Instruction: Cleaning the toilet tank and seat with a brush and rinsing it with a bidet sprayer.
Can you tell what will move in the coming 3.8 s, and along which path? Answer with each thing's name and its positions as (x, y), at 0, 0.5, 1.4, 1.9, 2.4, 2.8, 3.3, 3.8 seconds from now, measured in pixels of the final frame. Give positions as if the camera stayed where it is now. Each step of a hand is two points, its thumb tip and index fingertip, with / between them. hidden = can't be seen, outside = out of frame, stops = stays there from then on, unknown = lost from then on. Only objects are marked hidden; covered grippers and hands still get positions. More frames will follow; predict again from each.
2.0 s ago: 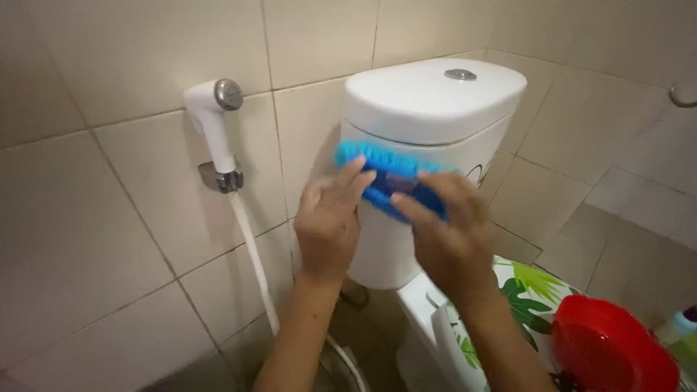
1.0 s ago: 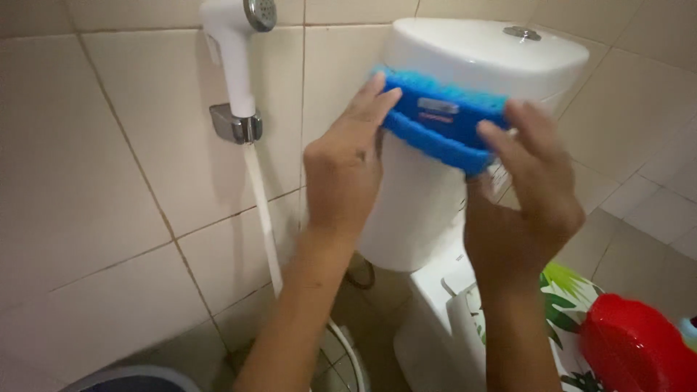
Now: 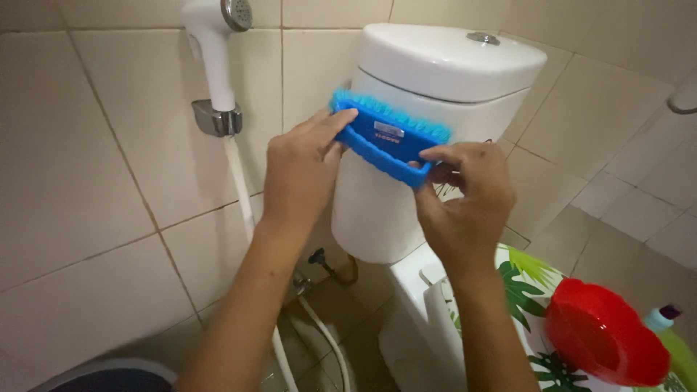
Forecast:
blue scrub brush: (389, 135) (384, 141) (366, 181) (392, 193) (404, 183) (398, 177) (379, 173) (355, 213)
left hand: (343, 143)/(353, 106) (341, 149)/(347, 114) (326, 172)/(326, 172) (352, 198)/(352, 188) (370, 181)/(368, 166) (361, 176)/(359, 161) (346, 181)/(342, 166) (322, 203)/(328, 202)
right hand: (418, 173)/(424, 152) (416, 173)/(413, 153) (373, 195)/(394, 193) (403, 198)/(427, 201) (416, 207)/(444, 203) (405, 202)/(434, 200) (388, 196)/(406, 190) (367, 246)/(368, 231)

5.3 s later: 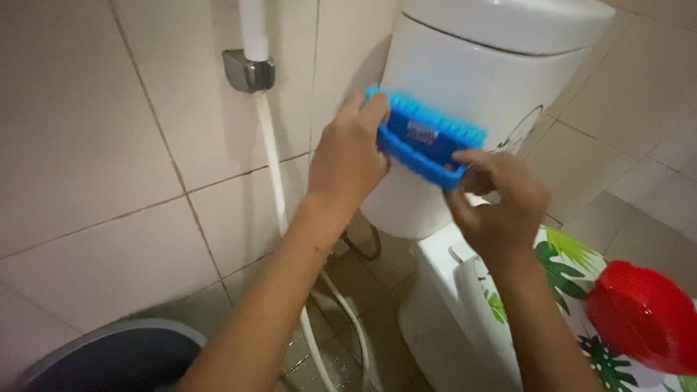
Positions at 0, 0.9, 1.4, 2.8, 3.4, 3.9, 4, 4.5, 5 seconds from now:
blue scrub brush: (424, 135) (453, 200) (446, 199) (459, 202) (473, 200) (477, 201) (469, 208) (472, 209) (469, 214)
left hand: (377, 136)/(382, 109) (412, 207)/(415, 198) (411, 236)/(399, 219) (442, 246)/(443, 239) (450, 246)/(442, 244) (447, 246)/(443, 245) (440, 252)/(442, 250) (443, 251)/(444, 248) (447, 245)/(452, 240)
right hand: (458, 171)/(462, 152) (487, 208)/(492, 204) (479, 197)/(485, 194) (488, 199)/(486, 185) (498, 210)/(518, 181) (493, 217)/(508, 187) (491, 226)/(501, 193) (498, 226)/(504, 197) (493, 239)/(489, 211)

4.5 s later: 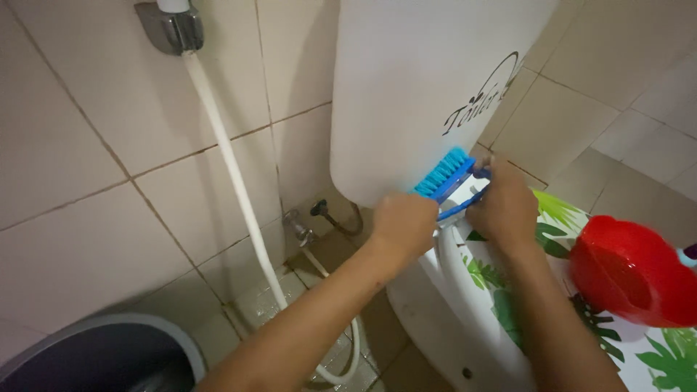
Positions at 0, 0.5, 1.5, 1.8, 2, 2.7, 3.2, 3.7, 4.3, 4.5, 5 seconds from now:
blue scrub brush: (449, 184) (445, 189) (463, 86) (450, 112) (456, 100) (481, 101) (524, 66) (556, 58) (511, 117) (502, 129) (491, 148)
left hand: (420, 229)/(421, 227) (423, 223)/(428, 217) (441, 114)/(462, 58) (436, 125)/(454, 78) (436, 128)/(445, 75) (475, 129)/(485, 76) (523, 96)/(548, 37) (533, 101)/(552, 41) (490, 137)/(497, 116) (489, 143)/(499, 118) (479, 160)/(489, 146)
right hand: (476, 200)/(481, 169) (472, 214)/(467, 185) (464, 118)/(502, 99) (446, 142)/(478, 124) (470, 137)/(501, 111) (486, 139)/(495, 136) (520, 100)/(538, 71) (562, 73)/(591, 42) (502, 135)/(505, 118) (492, 143)/(491, 133) (492, 161)/(490, 143)

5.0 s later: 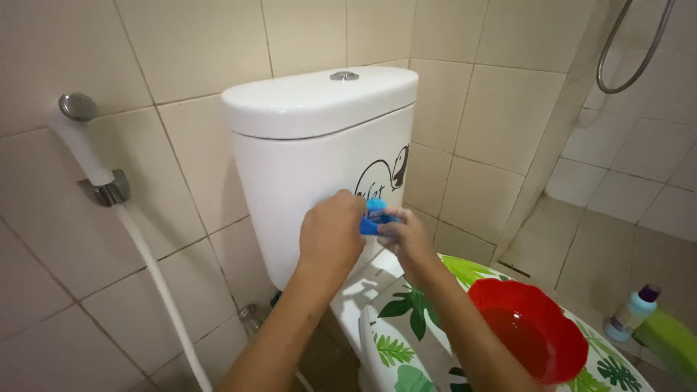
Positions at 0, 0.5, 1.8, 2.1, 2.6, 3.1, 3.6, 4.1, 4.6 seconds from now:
blue scrub brush: (374, 218) (377, 227) (367, 190) (373, 194) (380, 231) (386, 196) (405, 193) (490, 225) (580, 225)
left hand: (354, 231)/(357, 219) (356, 229)/(364, 222) (352, 203)/(352, 181) (354, 200)/(358, 180) (372, 224)/(372, 216) (375, 210)/(372, 189) (389, 216)/(380, 197) (473, 239)/(463, 221) (570, 261)/(547, 249)
right hand: (384, 226)/(386, 211) (388, 217)/(389, 219) (372, 202)/(383, 188) (377, 203)/(384, 195) (385, 227)/(387, 234) (382, 205)/(400, 189) (424, 217)/(431, 195) (521, 263)/(528, 247) (603, 222)/(612, 209)

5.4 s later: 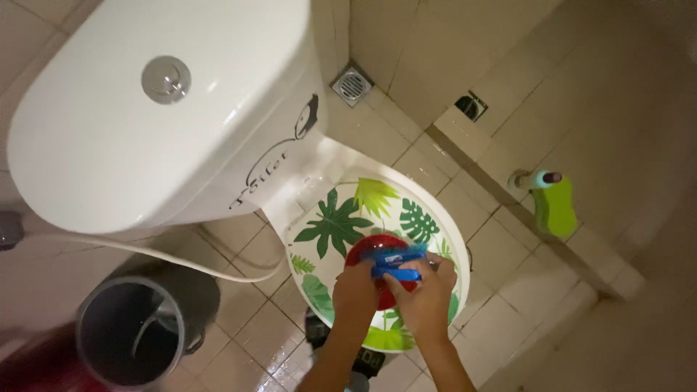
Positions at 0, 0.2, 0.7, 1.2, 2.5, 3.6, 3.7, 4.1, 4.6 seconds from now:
blue scrub brush: (394, 262) (393, 259) (393, 256) (373, 272) (234, 46) (256, 86) (251, 84) (253, 77) (272, 44)
left hand: (373, 280)/(370, 263) (372, 277)/(369, 275) (372, 281)/(371, 268) (359, 297)/(353, 296) (249, 110)/(235, 98) (273, 126)/(261, 121) (272, 120)/(259, 117) (260, 123)/(253, 112) (285, 91)/(274, 78)
right hand: (388, 280)/(403, 269) (387, 276)/(403, 269) (385, 272)/(404, 263) (381, 301)/(394, 284) (233, 80)/(252, 6) (265, 67)/(264, 69) (265, 66)/(265, 72) (271, 51)/(266, 60) (297, 18)/(296, 11)

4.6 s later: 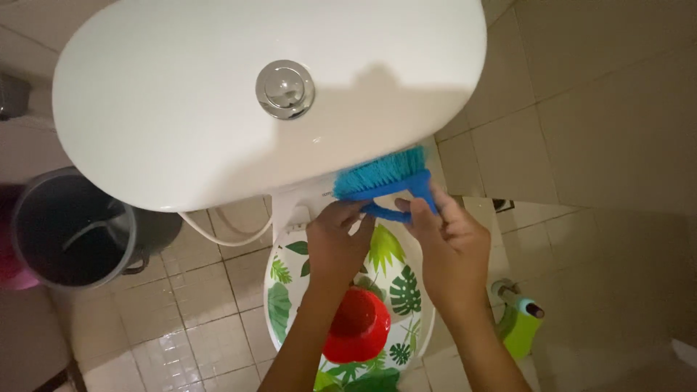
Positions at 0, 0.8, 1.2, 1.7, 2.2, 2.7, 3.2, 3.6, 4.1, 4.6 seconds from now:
blue scrub brush: (383, 184) (382, 156) (420, 132) (407, 130) (370, 161) (369, 179) (334, 207) (317, 213) (289, 204) (303, 199)
left hand: (370, 214)/(367, 198) (370, 207)/(368, 185) (417, 186)/(412, 164) (423, 180)/(406, 192) (360, 189)/(362, 188) (347, 194)/(349, 193) (337, 222)/(330, 216) (305, 237)/(296, 226) (277, 226)/(272, 208) (278, 227)/(282, 195)
right hand: (418, 202)/(418, 179) (417, 142)/(410, 135) (462, 104)/(451, 110) (441, 89)/(431, 94) (404, 147)/(392, 157) (393, 185)/(380, 190) (341, 225)/(331, 221) (359, 222)/(345, 223) (311, 223)/(314, 200) (329, 212)/(315, 202)

